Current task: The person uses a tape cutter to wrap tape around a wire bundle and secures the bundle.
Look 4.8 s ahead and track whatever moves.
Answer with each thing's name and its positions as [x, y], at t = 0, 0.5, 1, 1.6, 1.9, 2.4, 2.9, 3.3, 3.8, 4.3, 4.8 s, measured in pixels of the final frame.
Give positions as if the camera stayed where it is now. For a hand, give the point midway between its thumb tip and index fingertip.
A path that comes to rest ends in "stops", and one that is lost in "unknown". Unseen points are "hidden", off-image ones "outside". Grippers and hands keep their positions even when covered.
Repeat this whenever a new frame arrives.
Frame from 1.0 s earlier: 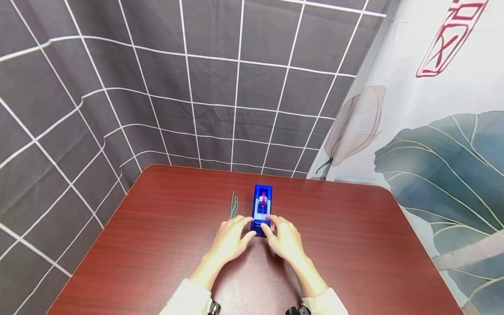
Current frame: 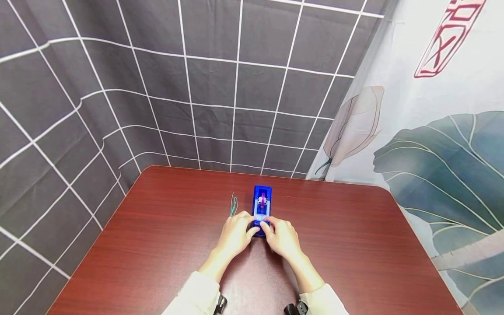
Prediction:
right hand: [266, 223] [265, 223] [265, 220] [264, 221] [263, 220] [267, 215] [265, 220] [264, 223] [265, 226] [264, 231] [264, 235]

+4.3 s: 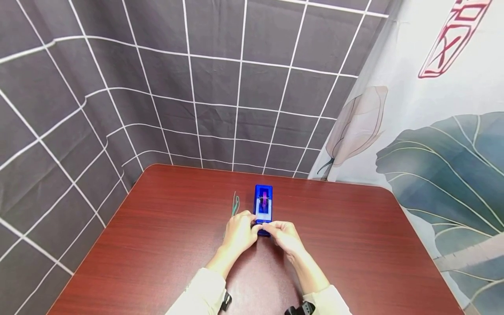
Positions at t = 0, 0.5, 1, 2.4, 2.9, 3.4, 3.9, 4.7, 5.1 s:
strip of clear tape: [263, 217] [264, 219] [264, 219] [264, 222] [264, 224] [265, 225] stops
right hand: [266, 230] [266, 234] [266, 236] [266, 243] [266, 245] [267, 249] [266, 253] [266, 258] [266, 259]

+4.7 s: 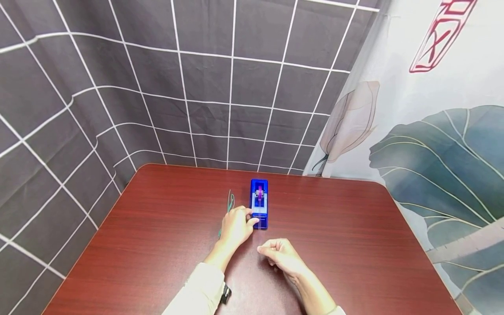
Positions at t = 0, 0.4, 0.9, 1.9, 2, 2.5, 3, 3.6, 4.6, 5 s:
left hand: [258, 217] [258, 217] [251, 214] [230, 223] [228, 224] [226, 225] [224, 224] [221, 223] stops

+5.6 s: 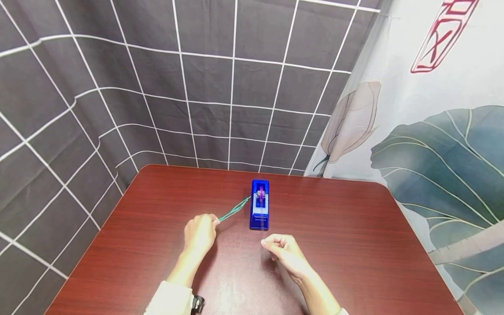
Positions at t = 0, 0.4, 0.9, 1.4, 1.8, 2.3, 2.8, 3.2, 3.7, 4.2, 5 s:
green wire bundle: [232, 212] [232, 217] [236, 221] [241, 224] [247, 226] [255, 227] [265, 231] [268, 233] [272, 234] stops
left hand: [220, 224] [219, 228] [221, 231] [226, 233] [231, 234] [238, 234] [248, 236] [251, 237] [254, 238] [257, 239] [258, 241]

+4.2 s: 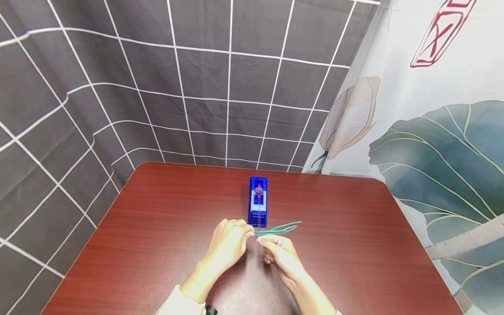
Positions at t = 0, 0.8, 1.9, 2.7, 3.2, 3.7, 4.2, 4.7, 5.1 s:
green wire bundle: [273, 231] [274, 231] [273, 228] [272, 229] [262, 231] [260, 233] [259, 232] stops
right hand: [261, 245] [262, 240] [261, 237] [260, 244] [267, 226] [266, 235] [268, 235] [267, 233] [266, 230]

